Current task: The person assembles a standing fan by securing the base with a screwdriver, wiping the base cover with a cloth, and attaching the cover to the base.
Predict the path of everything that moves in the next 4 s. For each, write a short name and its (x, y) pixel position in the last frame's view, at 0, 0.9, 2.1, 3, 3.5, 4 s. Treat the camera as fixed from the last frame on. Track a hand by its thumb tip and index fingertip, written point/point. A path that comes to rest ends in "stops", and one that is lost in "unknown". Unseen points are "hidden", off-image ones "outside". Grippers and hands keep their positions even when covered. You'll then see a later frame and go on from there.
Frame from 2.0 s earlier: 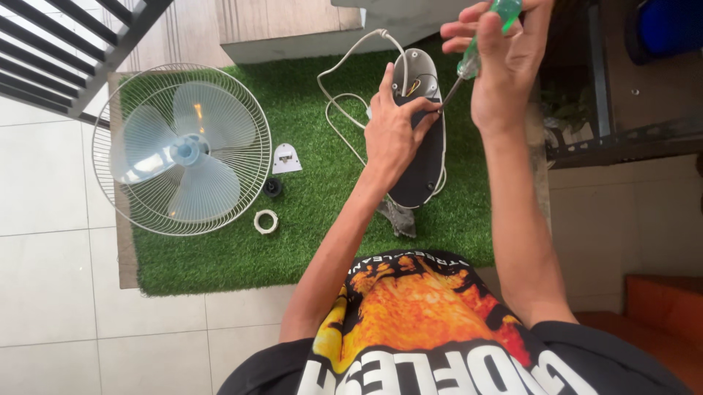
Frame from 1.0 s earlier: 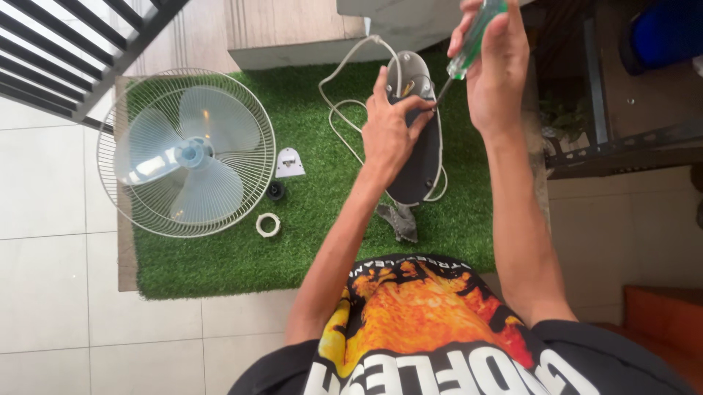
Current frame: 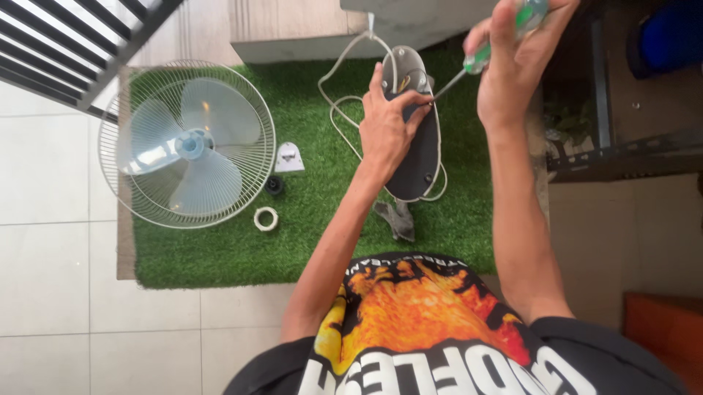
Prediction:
green-handled screwdriver: (483, 55) (467, 53) (471, 51) (480, 52) (472, 56) (470, 56)
right hand: (505, 18)/outside (505, 23)/(481, 2) (482, 33)/(498, 14) (492, 30)/(485, 22) (472, 36)/(495, 28) (489, 48)/(477, 26)

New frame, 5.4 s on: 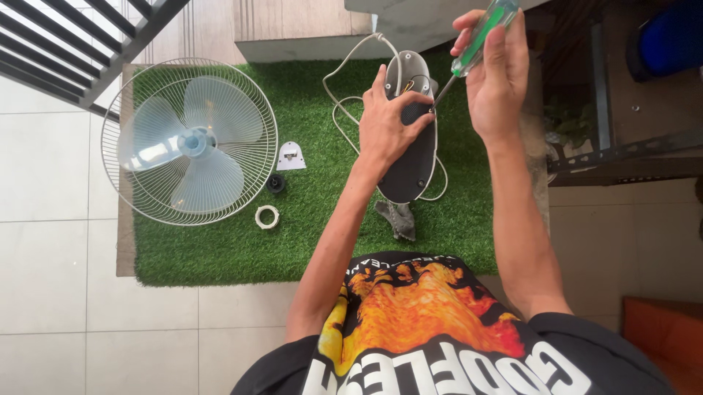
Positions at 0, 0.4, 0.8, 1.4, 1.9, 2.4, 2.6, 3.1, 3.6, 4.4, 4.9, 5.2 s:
green-handled screwdriver: (470, 55) (471, 61) (471, 56) (475, 57) (487, 59) (473, 52) (475, 56) (486, 56) (474, 59) (466, 61) (453, 65) (550, 80)
fan body with oval black base and cord: (410, 129) (412, 128) (414, 131) (414, 126) (397, 123) (407, 124) (405, 128) (416, 129) (418, 129) (410, 128) (411, 131) (403, 129)
left hand: (432, 120)/(428, 100) (433, 111)/(430, 96) (434, 116)/(431, 100) (433, 108)/(431, 93) (416, 105)/(412, 93) (421, 105)/(423, 92) (425, 115)/(425, 102) (432, 114)/(431, 102) (433, 112)/(435, 99) (429, 109)/(430, 97) (429, 116)/(430, 104) (419, 109)/(409, 96)
right hand: (499, 35)/(483, 16) (470, 54)/(498, 46) (496, 51)/(471, 23) (498, 56)/(485, 22) (488, 55)/(511, 42) (484, 46)/(475, 20) (478, 49)/(474, 31) (510, 42)/(493, 19) (472, 51)/(481, 29) (474, 63)/(469, 35) (442, 47)/(463, 32) (537, 27)/(545, 11)

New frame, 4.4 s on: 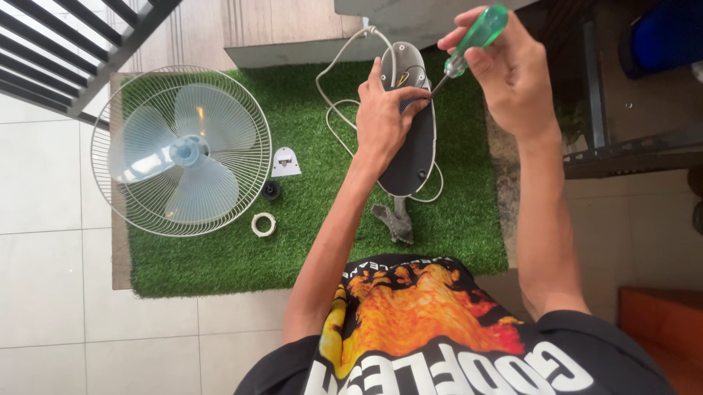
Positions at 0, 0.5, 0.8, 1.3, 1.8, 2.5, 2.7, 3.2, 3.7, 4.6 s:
green-handled screwdriver: (464, 55) (451, 59) (546, 73) (455, 173) (455, 169) (440, 179) (435, 168) (422, 142) (411, 138) (413, 145)
fan body with oval black base and cord: (408, 123) (408, 127) (400, 124) (405, 144) (411, 164) (404, 161) (401, 149) (390, 130) (380, 131) (384, 137)
white arched cover plate: (286, 162) (286, 162) (286, 162) (286, 162) (286, 162) (286, 162) (286, 162) (298, 155) (310, 165) (316, 165)
left hand: (426, 104)/(427, 92) (426, 112)/(427, 99) (416, 104)/(405, 91) (401, 121)/(374, 99) (397, 141)/(384, 115) (359, 144)/(372, 130) (324, 164)/(327, 158) (305, 173)/(298, 152) (319, 179)/(312, 161) (318, 177)/(306, 171)
right hand: (472, 57)/(467, 29) (440, 41)/(460, 26) (534, 21)/(541, 4) (432, 153)/(432, 154) (434, 148)/(432, 146) (422, 149)/(422, 146) (421, 140)/(417, 134) (406, 121)/(405, 117) (396, 122)/(395, 119) (397, 131)/(398, 128)

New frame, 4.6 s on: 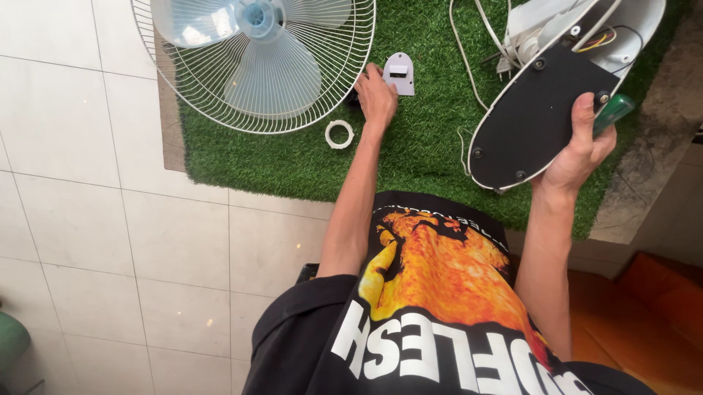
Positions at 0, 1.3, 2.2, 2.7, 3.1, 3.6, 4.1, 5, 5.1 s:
green-handled screwdriver: (595, 126) (624, 167) outside outside (702, 117) (524, 162) (533, 166) (594, 335) (594, 335)
fan body with oval black base and cord: (551, 97) (575, 153) (580, 163) (598, 167) (575, 160) (523, 139) (545, 152) (554, 184) (554, 184)
white arched cover plate: (399, 75) (561, 140) (572, 156) (591, 158) (559, 149) (498, 136) (517, 141) (558, 211) (577, 208)
gray cloth: (483, 190) (483, 190) (483, 190) (483, 190) (483, 190) (483, 190) (483, 190) (696, 306) outside
left hand: (392, 88)/(379, 75) (531, 123)/(532, 121) (544, 135)/(543, 131) (560, 137)/(560, 133) (530, 132)/(532, 128) (474, 125)/(479, 119) (490, 128)/(495, 128) (525, 181)/(534, 153) (571, 151)/(617, 140)
right hand: (588, 101)/(577, 86) (620, 123)/(604, 119) (636, 54)/(668, 47) (651, 74)/(676, 71) (615, 83)/(662, 59) (505, 125)/(511, 115) (531, 154)/(548, 139) (618, 231)/(665, 211) (592, 231)/(650, 205)

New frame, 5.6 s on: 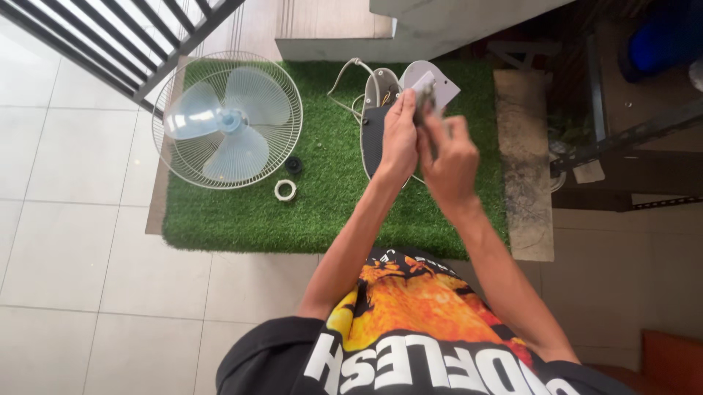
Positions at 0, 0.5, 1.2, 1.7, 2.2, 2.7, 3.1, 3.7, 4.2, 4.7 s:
white arched cover plate: (429, 89) (417, 90) (408, 85) (410, 98) (411, 95) (405, 85) (411, 95) (412, 94) (406, 86) (419, 91)
gray cloth: (426, 104) (421, 87) (418, 100) (418, 62) (404, 97) (400, 87) (407, 93) (438, 65) (429, 136) (432, 132)
left hand: (408, 96)/(428, 91) (400, 95)/(413, 83) (389, 84)/(395, 70) (399, 80)/(423, 74) (388, 81)/(428, 70) (382, 65)/(420, 54) (388, 74)/(417, 62) (397, 71)/(416, 53) (405, 66)/(412, 70) (424, 67)/(417, 61)
right hand: (427, 122)/(430, 100) (428, 97)/(429, 87) (413, 123)/(414, 109) (410, 75)/(413, 58) (400, 112)/(401, 97) (399, 106)/(398, 87) (404, 108)/(404, 85) (427, 83)/(432, 59) (430, 111)/(430, 106) (435, 93)/(429, 103)

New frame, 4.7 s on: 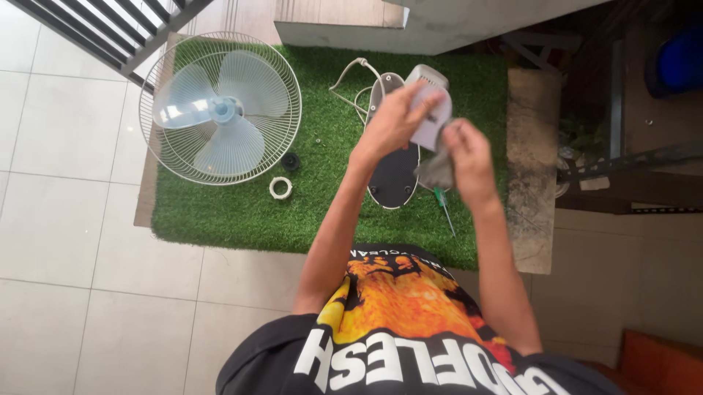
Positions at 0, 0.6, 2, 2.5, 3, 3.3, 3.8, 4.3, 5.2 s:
white arched cover plate: (429, 116) (426, 129) (444, 101) (440, 95) (432, 95) (426, 111) (439, 123) (446, 93) (418, 109)
gray cloth: (439, 162) (446, 127) (462, 114) (448, 126) (457, 120) (450, 93) (478, 66) (446, 96) (441, 81)
left hand: (437, 93)/(430, 82) (435, 99)/(436, 90) (437, 109)/(441, 114) (435, 110)/(445, 112) (429, 115)/(431, 109) (429, 109)/(433, 104) (433, 120)/(434, 122) (438, 100)/(446, 95) (406, 99)/(434, 89)
right hand: (447, 122)/(439, 131) (447, 106)/(442, 114) (482, 93)/(469, 95) (466, 93)/(465, 84) (456, 97)/(451, 101) (447, 95)/(455, 76) (455, 77)/(466, 50) (465, 88)/(461, 63) (429, 109)/(438, 81)

